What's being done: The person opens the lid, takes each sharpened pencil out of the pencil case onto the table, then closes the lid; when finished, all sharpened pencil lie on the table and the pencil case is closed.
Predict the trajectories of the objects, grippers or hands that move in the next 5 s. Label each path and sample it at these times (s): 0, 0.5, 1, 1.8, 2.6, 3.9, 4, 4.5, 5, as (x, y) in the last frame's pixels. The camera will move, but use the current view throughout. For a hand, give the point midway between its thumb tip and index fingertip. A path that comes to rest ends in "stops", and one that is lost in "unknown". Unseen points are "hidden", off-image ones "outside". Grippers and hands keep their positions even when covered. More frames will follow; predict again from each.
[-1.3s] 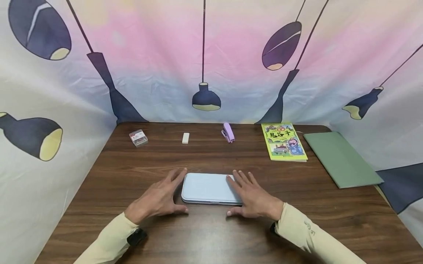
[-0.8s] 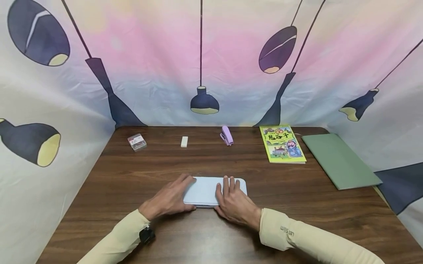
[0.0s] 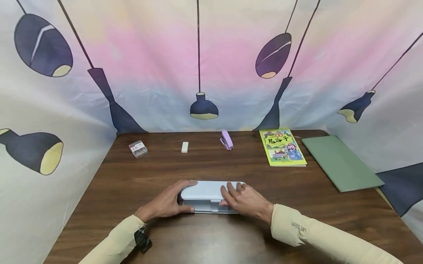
light blue pencil case: (213, 196) (216, 187) stops
green pencil: hidden hidden hidden (213, 198) (239, 169) (272, 186) stops
left hand: (191, 196) (184, 190) (187, 192) stops
right hand: (217, 195) (229, 161) (227, 164) (228, 198) (251, 176) (282, 187) (276, 184) (231, 185) (224, 198)

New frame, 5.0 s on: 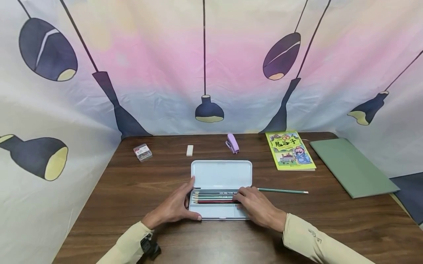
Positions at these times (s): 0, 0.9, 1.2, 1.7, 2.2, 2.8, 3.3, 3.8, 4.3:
red pencil: (221, 202) (221, 202) (221, 202) (221, 202) (224, 194) (241, 180) (272, 176) (284, 190) (286, 193)
right hand: (231, 204) (238, 203) (238, 202) (237, 204) (242, 193) (258, 182) (285, 181) (302, 192) (301, 195)

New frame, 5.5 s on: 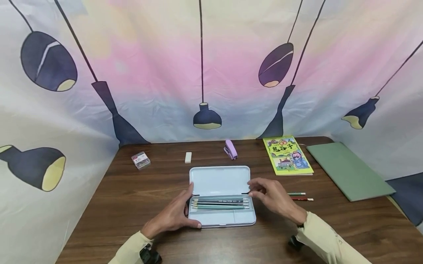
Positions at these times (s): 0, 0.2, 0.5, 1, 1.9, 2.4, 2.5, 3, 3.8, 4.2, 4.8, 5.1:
green pencil: (221, 208) (221, 208) (221, 208) (221, 207) (230, 188) (239, 181) (242, 182) (273, 187) (288, 208) stops
right hand: (245, 190) (234, 198) (231, 209) (231, 210) (240, 191) (251, 186) (253, 186) (284, 191) (298, 206) (288, 199) (232, 201) (232, 206)

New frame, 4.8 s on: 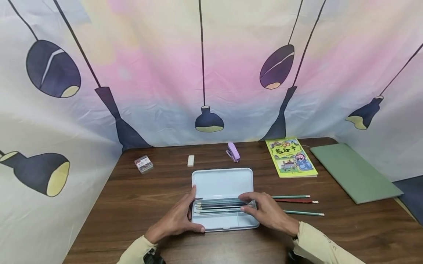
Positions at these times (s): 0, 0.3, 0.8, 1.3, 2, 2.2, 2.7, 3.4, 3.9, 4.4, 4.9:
green pencil: (222, 212) (222, 212) (222, 213) (223, 212) (234, 193) (243, 190) (270, 193) (298, 209) stops
right hand: (235, 204) (235, 210) (236, 213) (236, 209) (254, 190) (261, 188) (289, 192) (316, 210) (314, 214) (267, 192) (233, 207)

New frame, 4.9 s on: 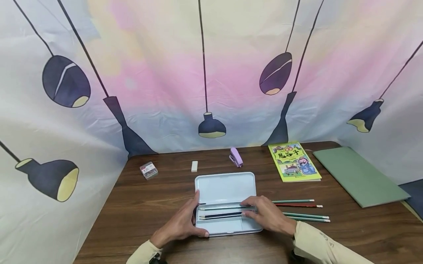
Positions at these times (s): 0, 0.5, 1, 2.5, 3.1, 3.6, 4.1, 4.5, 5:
black pencil: (225, 216) (227, 216) (227, 216) (277, 198) (296, 215) (294, 214) (287, 208) stops
right hand: (236, 211) (236, 217) (235, 218) (285, 203) (310, 223) (308, 220) (273, 205) (244, 209) (240, 216)

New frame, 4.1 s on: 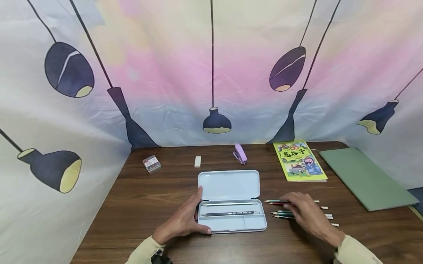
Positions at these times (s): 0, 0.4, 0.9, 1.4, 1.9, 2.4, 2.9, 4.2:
black pencil: (231, 213) (231, 213) (230, 215) (230, 214) (232, 208) (261, 197) (303, 217) (311, 225)
right hand: (277, 205) (247, 208) (243, 215) (238, 214) (244, 208) (273, 199) (310, 216) (302, 199)

